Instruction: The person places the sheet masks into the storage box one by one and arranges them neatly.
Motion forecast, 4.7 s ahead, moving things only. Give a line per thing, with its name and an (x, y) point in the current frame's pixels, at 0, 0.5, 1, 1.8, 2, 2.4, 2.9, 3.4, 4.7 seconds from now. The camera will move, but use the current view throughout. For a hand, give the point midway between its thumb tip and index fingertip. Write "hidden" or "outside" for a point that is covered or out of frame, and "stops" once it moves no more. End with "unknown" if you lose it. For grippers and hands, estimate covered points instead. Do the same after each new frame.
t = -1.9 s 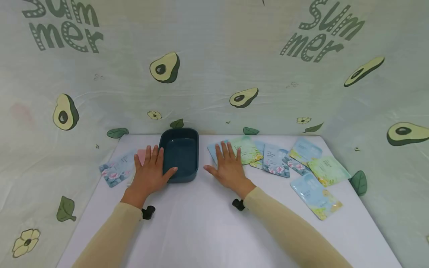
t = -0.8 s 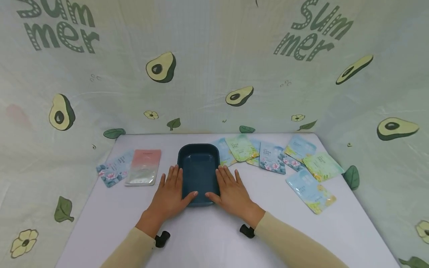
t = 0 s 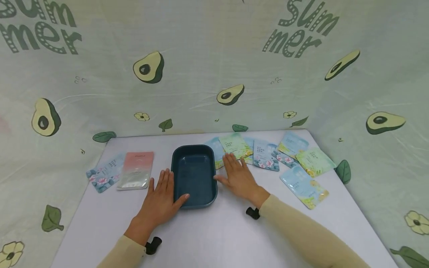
light green sheet mask packet: (236, 146) (236, 150) (238, 173) (238, 175) (238, 172) (238, 169) (239, 166) (240, 158) (193, 161)
right hand: (221, 169) (232, 166) (234, 190) (239, 168) (240, 165) (242, 163) (243, 158) (249, 148) (200, 148)

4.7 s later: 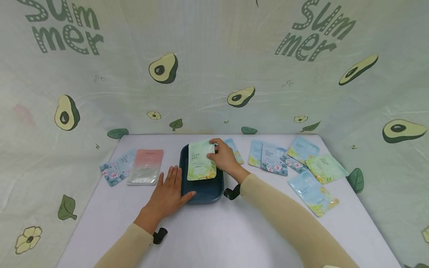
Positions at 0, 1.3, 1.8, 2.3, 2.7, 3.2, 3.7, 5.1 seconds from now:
light green sheet mask packet: (202, 161) (201, 172) stops
light blue and yellow sheet mask packet: (232, 151) (232, 151) (227, 153) (233, 161) (237, 167) (239, 169) (238, 169) (241, 159)
right hand: (209, 148) (211, 150) (228, 160) (231, 173) (237, 179) (242, 164) (242, 165) (245, 153)

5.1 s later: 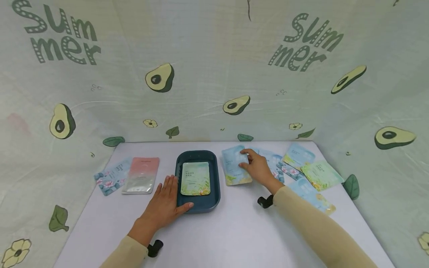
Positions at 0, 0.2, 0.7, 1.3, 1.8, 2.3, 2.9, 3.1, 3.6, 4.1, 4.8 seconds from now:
light blue and yellow sheet mask packet: (237, 165) (237, 162) (236, 156) (207, 160) (195, 171) (193, 174) (193, 175) (194, 175) (197, 178) stops
right hand: (241, 159) (243, 156) (244, 150) (213, 152) (200, 162) (197, 166) (197, 169) (198, 168) (209, 161) (245, 162) (272, 175)

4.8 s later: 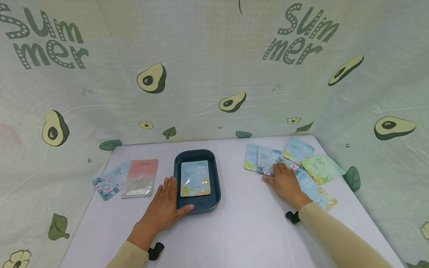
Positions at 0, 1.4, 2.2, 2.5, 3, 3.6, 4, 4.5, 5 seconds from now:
blue sheet mask packet with pink flowers: (269, 161) (245, 170) (244, 170) (244, 170) (243, 171) (242, 167) (241, 164) (237, 157) (209, 163)
right hand: (272, 172) (250, 167) (251, 166) (251, 167) (250, 167) (249, 162) (250, 156) (246, 149) (216, 154)

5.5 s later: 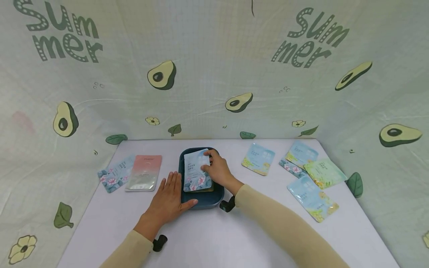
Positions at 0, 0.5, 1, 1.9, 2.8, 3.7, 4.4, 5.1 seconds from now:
light blue and yellow sheet mask packet: (259, 159) (259, 159) (259, 159) (260, 158) (252, 169) (250, 166) (248, 165) (245, 163)
right hand: (203, 161) (201, 162) (207, 157) (252, 169) (254, 166) (254, 162) (252, 160) (252, 154)

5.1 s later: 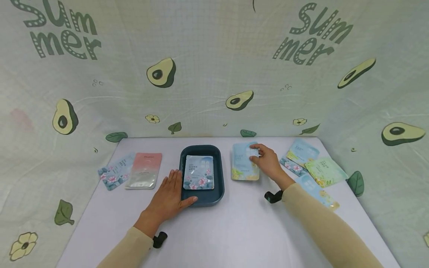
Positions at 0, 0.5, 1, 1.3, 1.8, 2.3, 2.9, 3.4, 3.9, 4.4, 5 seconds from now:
light blue and yellow sheet mask packet: (245, 162) (241, 156) (218, 158) (203, 163) (196, 168) (198, 170) (200, 172) stops
light blue and yellow sheet mask packet: (318, 191) (318, 191) (318, 191) (318, 191) (318, 191) (318, 191) (318, 191) (318, 191) (308, 187) (275, 179) (247, 172)
right hand: (252, 153) (248, 147) (224, 148) (208, 154) (201, 160) (203, 159) (234, 154) (279, 163) (309, 195) (272, 199) (246, 186)

